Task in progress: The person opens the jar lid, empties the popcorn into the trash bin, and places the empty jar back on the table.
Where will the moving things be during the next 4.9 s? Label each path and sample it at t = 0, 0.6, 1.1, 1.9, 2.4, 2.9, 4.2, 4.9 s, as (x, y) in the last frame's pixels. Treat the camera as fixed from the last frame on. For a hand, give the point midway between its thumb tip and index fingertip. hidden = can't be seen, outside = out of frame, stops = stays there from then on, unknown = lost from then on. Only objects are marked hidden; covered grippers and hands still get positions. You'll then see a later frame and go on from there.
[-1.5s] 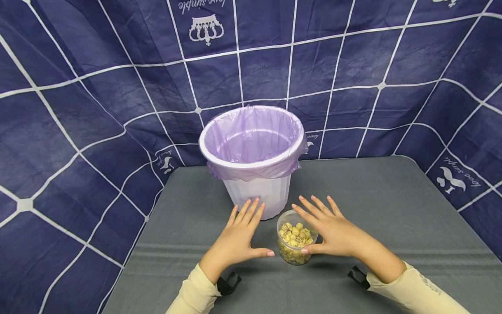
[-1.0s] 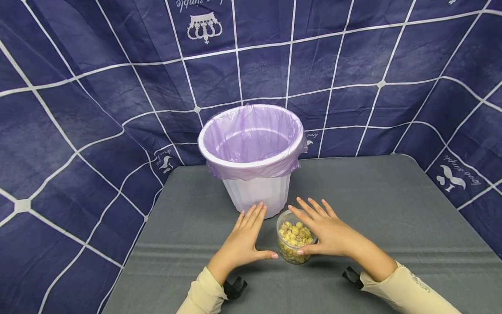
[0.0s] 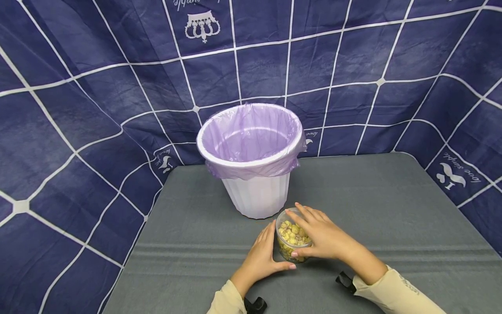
clear plastic jar: (293, 239) (290, 238) (284, 233) (281, 236) stops
yellow popcorn: (293, 238) (290, 237) (282, 235) (279, 239) stops

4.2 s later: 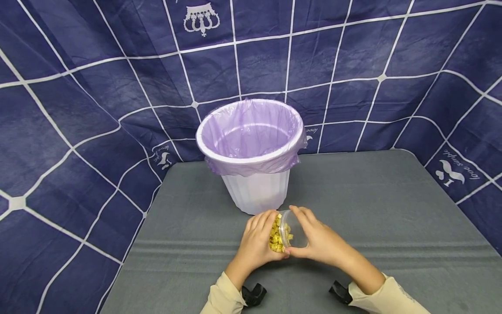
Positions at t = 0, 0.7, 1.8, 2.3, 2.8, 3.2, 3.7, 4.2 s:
clear round plastic lid: (295, 230) (294, 228) (303, 233) (323, 223) (339, 222) (341, 227) (345, 228) (345, 228)
right hand: (286, 230) (288, 225) (295, 240) (317, 226) (335, 225) (336, 231) (334, 216) (330, 180)

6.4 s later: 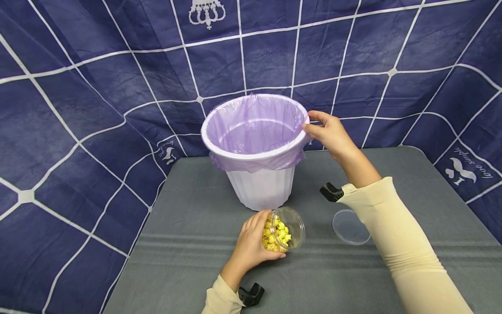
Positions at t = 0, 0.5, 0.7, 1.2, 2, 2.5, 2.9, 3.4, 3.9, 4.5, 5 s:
clear plastic jar: (282, 230) (266, 221) (257, 214) (237, 195) (221, 128) (221, 94) (229, 85) (232, 91) (230, 94) (224, 83) (225, 83)
yellow popcorn: (276, 235) (263, 224) (256, 218) (240, 201) (222, 140) (219, 106) (222, 97) (227, 98) (231, 101) (249, 122) hidden
left hand: (276, 236) (260, 227) (251, 221) (229, 196) (214, 128) (216, 92) (223, 81) (230, 90) (229, 95) (234, 81) (243, 82)

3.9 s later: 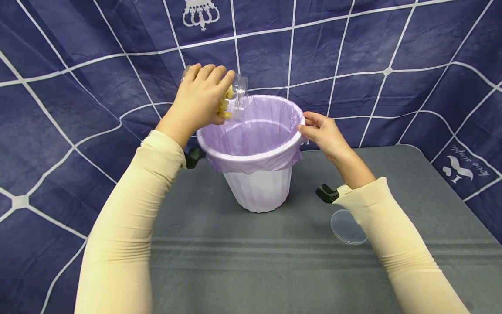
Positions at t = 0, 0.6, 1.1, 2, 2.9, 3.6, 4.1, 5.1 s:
clear plastic jar: (224, 95) (218, 85) (218, 84) (222, 88) (249, 118) (279, 179) (282, 205) (280, 222)
yellow popcorn: (225, 103) (243, 124) hidden hidden hidden hidden hidden hidden
left hand: (223, 97) (228, 83) (236, 83) (217, 89) (238, 112) (269, 179) (275, 205) (273, 222)

